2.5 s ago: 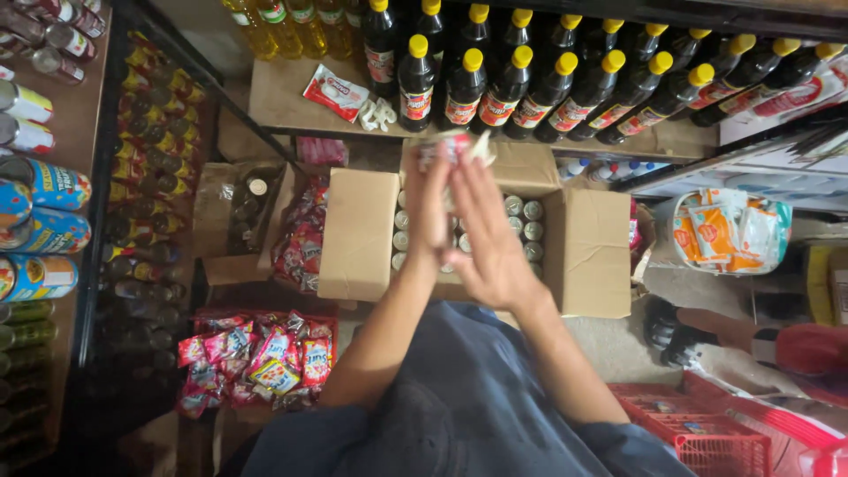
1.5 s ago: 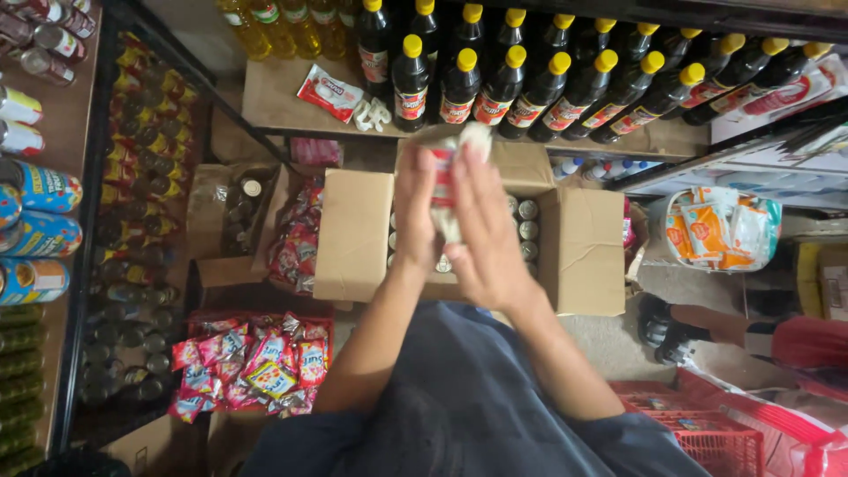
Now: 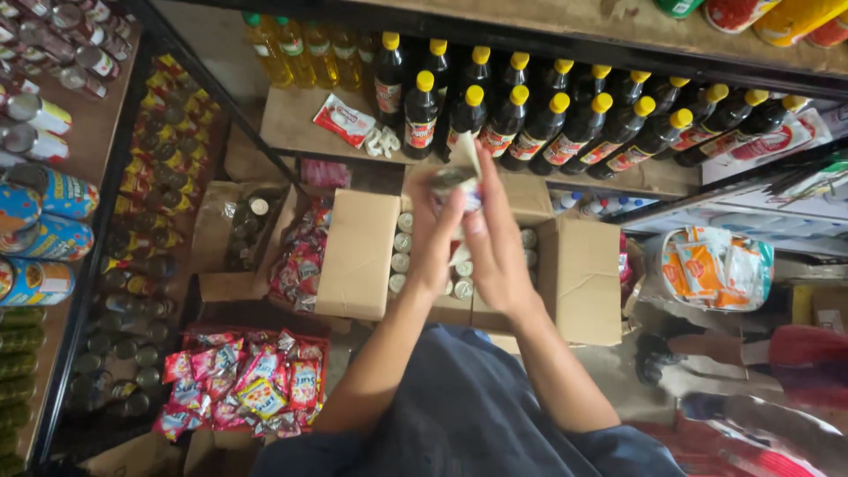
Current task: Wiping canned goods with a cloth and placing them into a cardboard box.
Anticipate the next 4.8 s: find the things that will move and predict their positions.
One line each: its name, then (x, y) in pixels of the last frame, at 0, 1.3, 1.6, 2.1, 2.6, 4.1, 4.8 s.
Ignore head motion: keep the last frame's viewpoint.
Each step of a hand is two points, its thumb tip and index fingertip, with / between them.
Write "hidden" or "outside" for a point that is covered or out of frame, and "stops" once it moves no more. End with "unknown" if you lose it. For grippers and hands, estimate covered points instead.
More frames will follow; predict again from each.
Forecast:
red-labelled tin can: (453, 192) (440, 211) (457, 194) (446, 186) (455, 196) (453, 190) (458, 214)
small white cloth: (465, 156) (485, 258) (539, 189) (466, 197) (471, 202) (456, 224) (472, 192)
left hand: (455, 195)/(450, 176) (446, 195)/(426, 166) (423, 173)/(452, 171) (443, 174)/(442, 179) (445, 182)/(456, 180) (438, 180)/(457, 182) (472, 213)/(469, 174)
right hand: (472, 219)/(482, 156) (480, 249)/(475, 223) (528, 225)/(542, 186) (477, 215)/(462, 213) (487, 213)/(470, 228) (468, 236)/(460, 245) (488, 206)/(494, 203)

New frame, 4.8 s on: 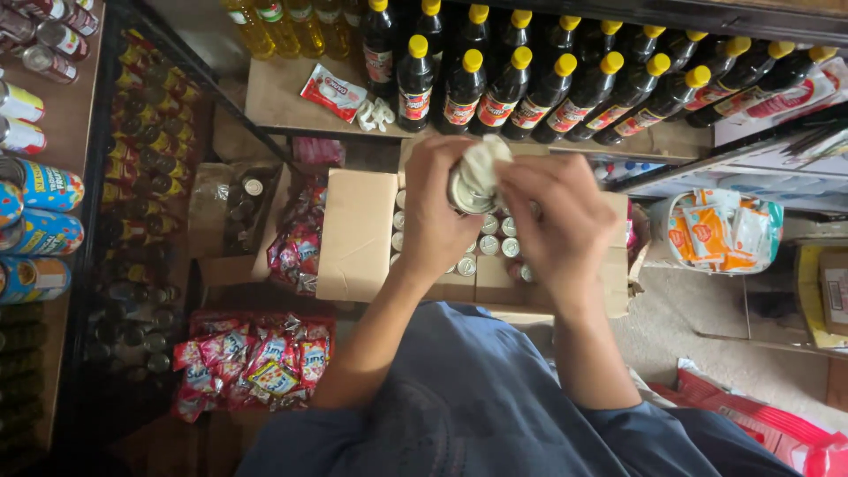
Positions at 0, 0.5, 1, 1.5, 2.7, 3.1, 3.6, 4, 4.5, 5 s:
red-labelled tin can: (469, 188) (463, 187) (470, 183) (479, 182) (562, 218) (542, 238) (517, 247) (506, 248) (509, 241) (494, 249)
small white cloth: (484, 164) (459, 184) (494, 169) (483, 193) hidden hidden hidden hidden hidden (509, 173)
left hand: (483, 186)/(479, 145) (470, 194)/(476, 152) (483, 180)/(478, 150) (488, 190)/(487, 147) (573, 239)/(571, 197) (543, 248)/(555, 222) (512, 250)/(525, 231) (503, 255)/(514, 235) (503, 255)/(510, 234) (506, 192)/(509, 172)
right hand: (502, 179)/(508, 175) (474, 193)/(465, 190) (497, 188)/(497, 175) (488, 201)/(489, 197) (579, 218)/(567, 223) (556, 241)/(551, 232) (518, 258)/(519, 240) (500, 281)/(502, 259) (496, 279)/(502, 270) (509, 179)/(505, 163)

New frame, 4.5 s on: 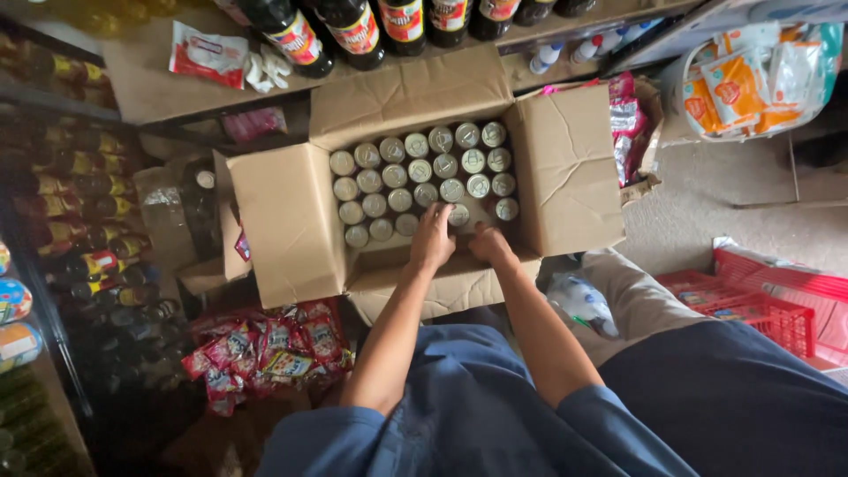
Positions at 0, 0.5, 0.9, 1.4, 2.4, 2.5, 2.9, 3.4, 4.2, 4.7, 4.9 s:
red-labelled tin can: (457, 216) (412, 270) stops
small white cloth: hidden (401, 166) (190, 88) outside outside outside (6, 250) (88, 369) (129, 372) (47, 314) (118, 390)
red-labelled tin can: hidden hidden hidden hidden hidden outside (48, 160) (102, 273) (125, 324) (194, 316) (111, 305)
left hand: (450, 239)/(454, 211) (387, 212)/(378, 188) (180, 160)/(93, 114) unknown
right hand: (469, 241)/(475, 227) (401, 176)/(392, 153) (199, 104)/(159, 35) outside outside outside (114, 334)/outside (147, 373)/(63, 379) (153, 376)/(94, 392) (95, 341)/(74, 334) (142, 388)/(134, 396)

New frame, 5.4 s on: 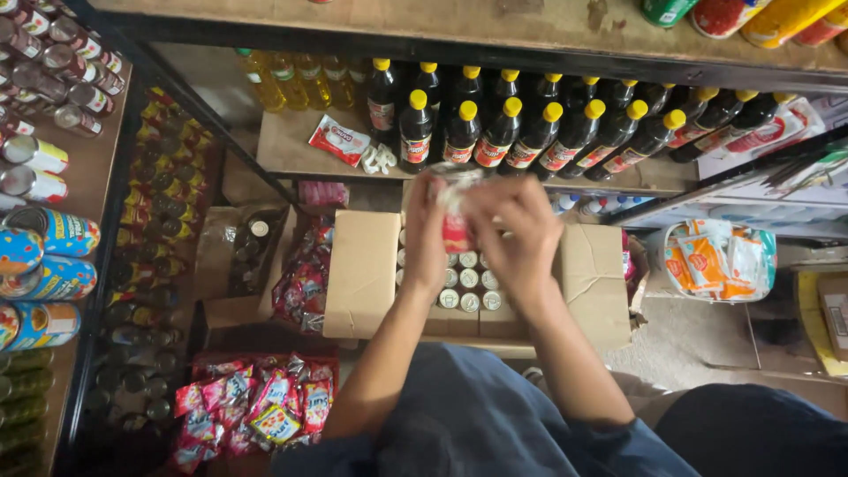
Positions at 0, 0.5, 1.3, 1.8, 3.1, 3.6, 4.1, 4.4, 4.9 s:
small white cloth: (460, 196) (473, 189) (463, 194) (456, 231) (463, 234) (477, 196) (489, 185) (466, 229) (469, 188)
red-labelled tin can: (456, 212) (468, 232) (462, 232) (454, 202) (462, 202) (470, 227) (483, 233) (461, 208) (466, 230)
left hand: (444, 186)/(450, 170) (452, 194)/(469, 178) (448, 190)/(465, 175) (431, 190)/(455, 183) (442, 181)/(454, 184) (445, 193)/(474, 188) (459, 200)/(486, 201) (448, 186)/(463, 183) (446, 190)/(466, 178)
right hand: (464, 207)/(465, 206) (475, 206)/(480, 199) (464, 211)/(470, 199) (457, 234)/(462, 223) (465, 234)/(467, 226) (476, 206)/(483, 198) (490, 198)/(498, 188) (465, 235)/(470, 226) (464, 201)/(472, 190)

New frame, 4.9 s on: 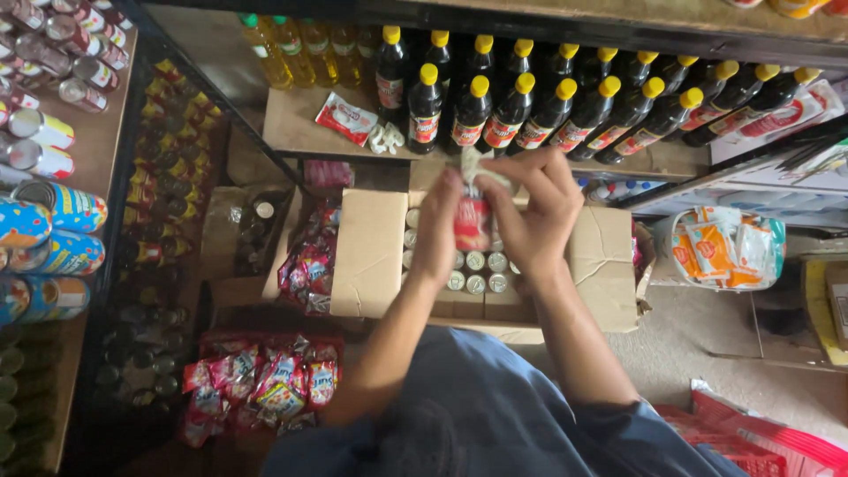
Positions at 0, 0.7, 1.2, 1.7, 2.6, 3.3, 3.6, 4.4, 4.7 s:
small white cloth: (477, 170) (475, 210) (508, 170) (491, 185) (457, 223) (472, 201) (492, 171) (490, 178) (469, 223)
red-labelled tin can: (473, 215) (468, 187) (494, 212) (483, 214) (451, 182) (464, 191) (482, 217) (481, 219) (462, 191)
left hand: (453, 172)/(474, 162) (449, 163)/(470, 149) (494, 172)/(501, 151) (477, 174)/(487, 150) (433, 163)/(456, 147) (450, 167)/(467, 154) (471, 174)/(484, 153) (467, 172)/(490, 160) (445, 167)/(461, 162)
right hand: (472, 183)/(481, 171) (473, 214)/(481, 203) (504, 184)/(515, 173) (482, 201)/(495, 189) (456, 220)/(463, 209) (466, 210)/(476, 197) (486, 188)/(496, 174) (485, 193)/(496, 181) (467, 223)/(476, 213)

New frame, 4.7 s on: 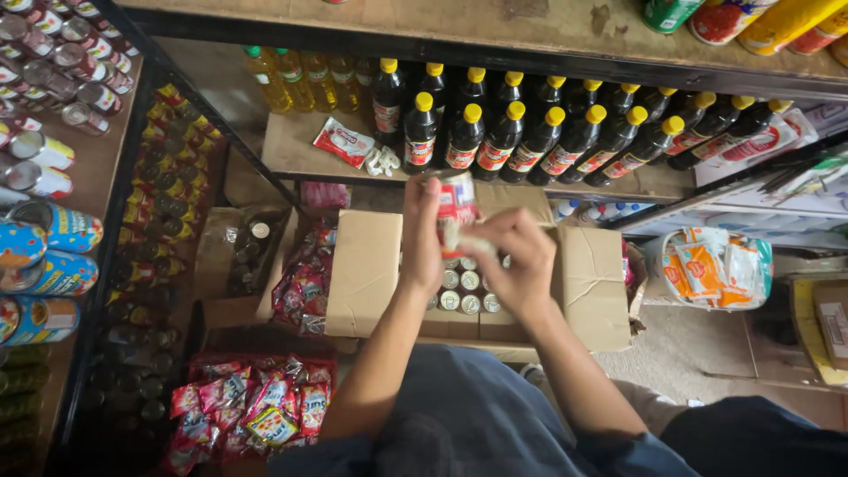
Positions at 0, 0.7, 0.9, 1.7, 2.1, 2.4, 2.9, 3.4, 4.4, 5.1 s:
small white cloth: (462, 240) (461, 237) (475, 189) (468, 200) (467, 202) (454, 240) (474, 212) (467, 198) (459, 246) (464, 236)
red-labelled tin can: (454, 209) (456, 207) (471, 229) (464, 232) (464, 228) (448, 206) (465, 220) (463, 231) (450, 207) (458, 210)
left hand: (438, 186)/(453, 181) (437, 180)/(462, 173) (458, 190)/(474, 174) (446, 190)/(464, 179) (442, 189)/(459, 194) (433, 181)/(443, 171) (451, 194)/(464, 188) (446, 193)/(469, 180) (430, 186)/(445, 176) (447, 188)/(454, 176)
right hand: (460, 240)/(469, 230) (458, 235)/(466, 223) (474, 208)/(482, 196) (467, 216)/(476, 206) (465, 220)/(474, 209) (452, 241)/(458, 229) (463, 220)/(476, 214) (462, 210)/(471, 200) (456, 243)/(460, 233) (459, 237)/(466, 229)

